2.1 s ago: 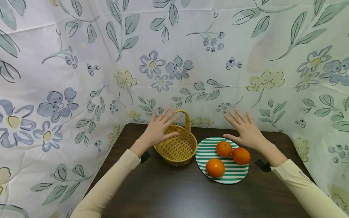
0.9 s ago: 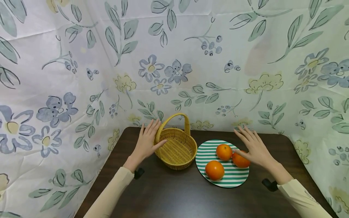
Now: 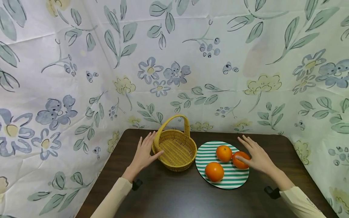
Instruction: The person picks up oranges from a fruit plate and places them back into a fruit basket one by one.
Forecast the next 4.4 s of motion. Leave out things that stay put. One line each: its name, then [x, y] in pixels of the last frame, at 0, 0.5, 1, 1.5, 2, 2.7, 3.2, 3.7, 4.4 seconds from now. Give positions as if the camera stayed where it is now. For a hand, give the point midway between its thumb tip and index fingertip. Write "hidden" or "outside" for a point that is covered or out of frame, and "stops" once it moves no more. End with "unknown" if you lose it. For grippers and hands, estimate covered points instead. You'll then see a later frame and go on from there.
orange: [241, 160] [241, 160] [241, 160] [241, 160] [241, 160] [241, 160] [241, 160] [241, 156] [239, 152]
left hand: [159, 143] [158, 146] [157, 149] [157, 151] [158, 153] unknown
right hand: [239, 149] [240, 152] [240, 154] [240, 155] [239, 157] [238, 159] [239, 159] [240, 156] [238, 151]

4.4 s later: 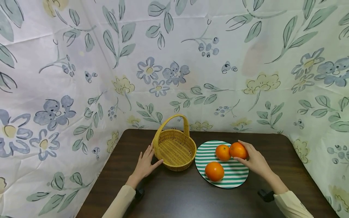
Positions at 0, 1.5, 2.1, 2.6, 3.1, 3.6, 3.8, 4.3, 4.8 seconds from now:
orange: [238, 151] [226, 145] [220, 142] [216, 141] [210, 140] [205, 140] [203, 140] [200, 140] [196, 141]
right hand: [237, 151] [225, 144] [219, 141] [214, 140] [208, 139] [203, 139] [201, 138] [198, 139] [193, 140]

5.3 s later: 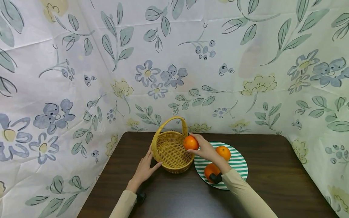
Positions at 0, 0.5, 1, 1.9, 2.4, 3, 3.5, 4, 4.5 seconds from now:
orange: [191, 144] [188, 145] [185, 146] [183, 146] [182, 145] [181, 146] stops
right hand: [188, 143] [185, 145] [182, 146] stops

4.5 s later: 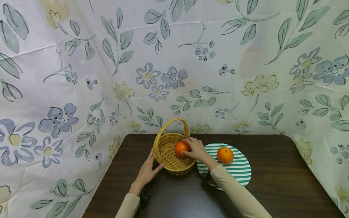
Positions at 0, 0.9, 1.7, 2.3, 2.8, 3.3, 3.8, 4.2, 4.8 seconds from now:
right hand: [181, 147] [187, 144] [195, 145] [200, 147] [203, 149] [205, 153] [206, 156] [207, 160] [208, 165]

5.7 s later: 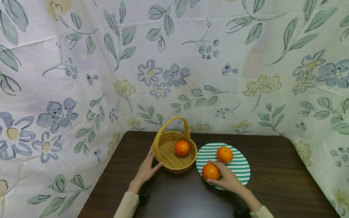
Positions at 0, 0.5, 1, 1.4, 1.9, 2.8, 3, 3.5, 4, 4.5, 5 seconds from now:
orange: [211, 173] [211, 172] [210, 168] [208, 163] [206, 158] [198, 154] [197, 153] [193, 154] [189, 155] [185, 155] [182, 156]
right hand: [208, 172] [208, 172] [206, 167] [204, 163] [201, 157] [193, 152] [192, 151] [187, 152] [184, 153] [180, 154] [176, 154]

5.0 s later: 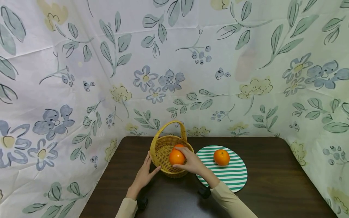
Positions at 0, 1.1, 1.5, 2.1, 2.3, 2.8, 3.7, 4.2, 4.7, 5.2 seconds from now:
orange: [177, 158] [172, 161] [171, 161] [169, 162] [168, 162] [167, 162] [166, 161] [166, 161] [168, 162] [170, 162]
right hand: [173, 158] [168, 160] [167, 161] [165, 162] [164, 162] [164, 161] [162, 160] [162, 160] [164, 159] [167, 157]

